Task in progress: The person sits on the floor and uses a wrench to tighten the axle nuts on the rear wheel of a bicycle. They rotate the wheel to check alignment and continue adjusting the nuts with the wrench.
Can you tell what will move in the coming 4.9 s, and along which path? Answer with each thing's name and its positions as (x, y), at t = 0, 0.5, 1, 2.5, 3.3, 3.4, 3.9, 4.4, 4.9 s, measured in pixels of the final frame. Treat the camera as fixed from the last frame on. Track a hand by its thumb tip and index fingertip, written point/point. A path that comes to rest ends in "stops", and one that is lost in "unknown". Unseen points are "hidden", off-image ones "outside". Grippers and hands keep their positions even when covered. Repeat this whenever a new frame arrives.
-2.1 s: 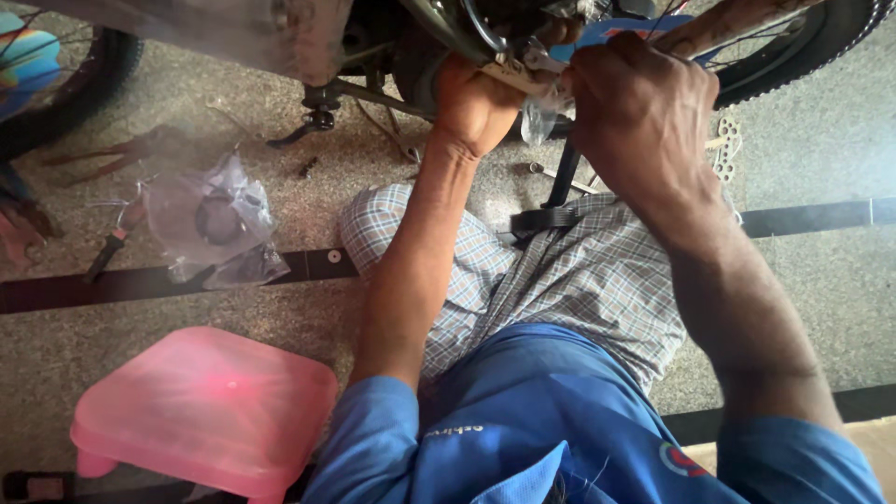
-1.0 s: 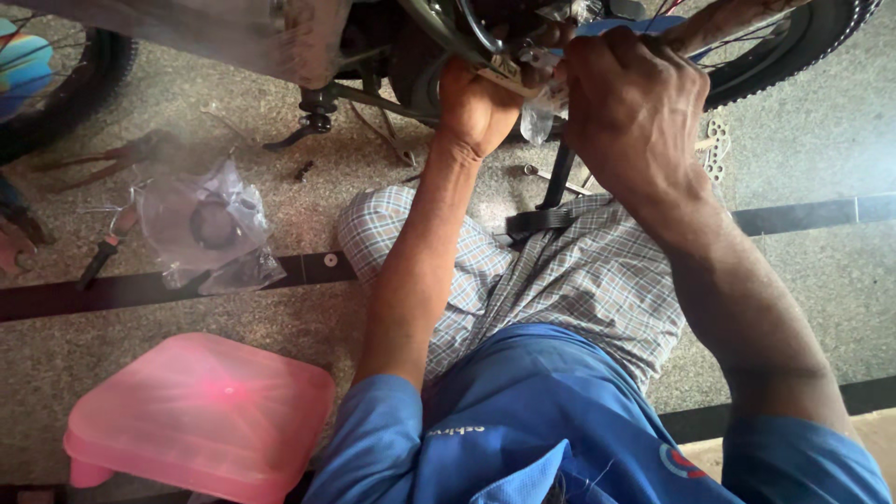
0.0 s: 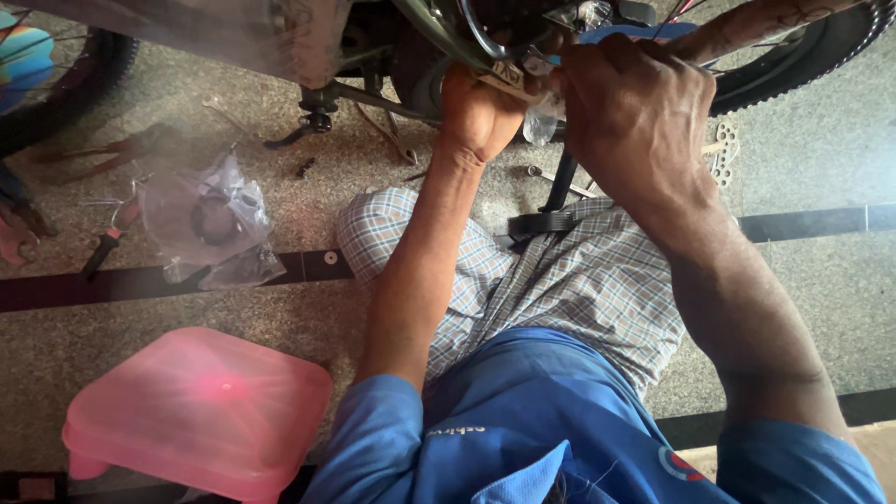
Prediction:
small steel wrench: (552, 64) (540, 87) (586, 111) (563, 125) (532, 89) (538, 87) (545, 67) (527, 73) (524, 109)
left hand: (481, 42)/(513, 42) (479, 50)/(512, 45) (466, 83)/(504, 53) (541, 75)/(544, 73) (528, 76)/(548, 73) (552, 79)/(558, 76) (507, 80)/(512, 67) (493, 21)/(483, 59) (493, 46)/(482, 68)
right hand: (573, 66)/(575, 70) (560, 86)/(555, 87) (560, 129)/(559, 125) (559, 155)/(546, 150) (568, 115)/(526, 127) (581, 109)/(534, 114) (559, 101)/(545, 94) (513, 85)/(511, 84) (493, 131)/(489, 145)

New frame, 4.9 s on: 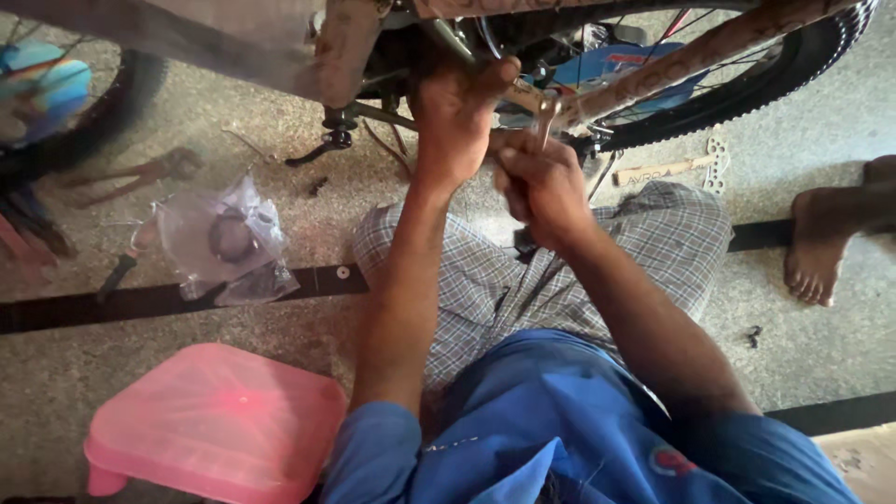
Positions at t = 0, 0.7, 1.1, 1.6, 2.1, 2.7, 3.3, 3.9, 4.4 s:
small steel wrench: (545, 126) (559, 94) (548, 83) (531, 113) (506, 202) hidden hidden (468, 161) (468, 161)
silver metal pliers: hidden hidden hidden hidden hidden hidden hidden (544, 260) (597, 131)
left hand: (514, 69)/(501, 89) (529, 67)/(515, 70) (526, 67)/(511, 67) (494, 65)/(497, 97) (495, 97)/(502, 109) (530, 100)/(531, 107) (539, 70)/(519, 58) (566, 104)/(571, 86) (544, 119)/(549, 121)
right hand: (511, 148)/(507, 161) (564, 122)/(546, 102) (551, 122)/(546, 131) (506, 121)/(495, 143) (501, 210)/(501, 213) (449, 181)/(450, 178) (429, 173)/(438, 172) (542, 271)/(534, 265) (635, 190)/(587, 188)

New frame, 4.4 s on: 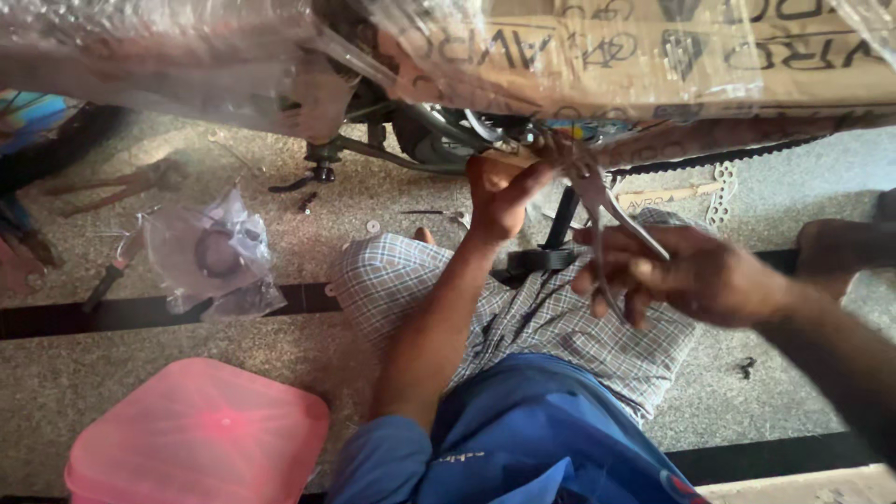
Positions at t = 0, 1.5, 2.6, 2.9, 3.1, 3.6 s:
silver metal pliers: (595, 196) (576, 218) (566, 217) (558, 215) (553, 222) (562, 207)
left hand: (540, 176)/(545, 173) (553, 187)/(557, 197) (547, 215)/(534, 180) (551, 209)/(536, 182) (545, 205)/(534, 194) (542, 188)/(552, 162)
right hand: (633, 265)/(583, 250) (662, 275)/(570, 254) (646, 278)/(533, 238) (645, 297)/(525, 221) (617, 318)/(513, 236) (627, 270)/(533, 207)

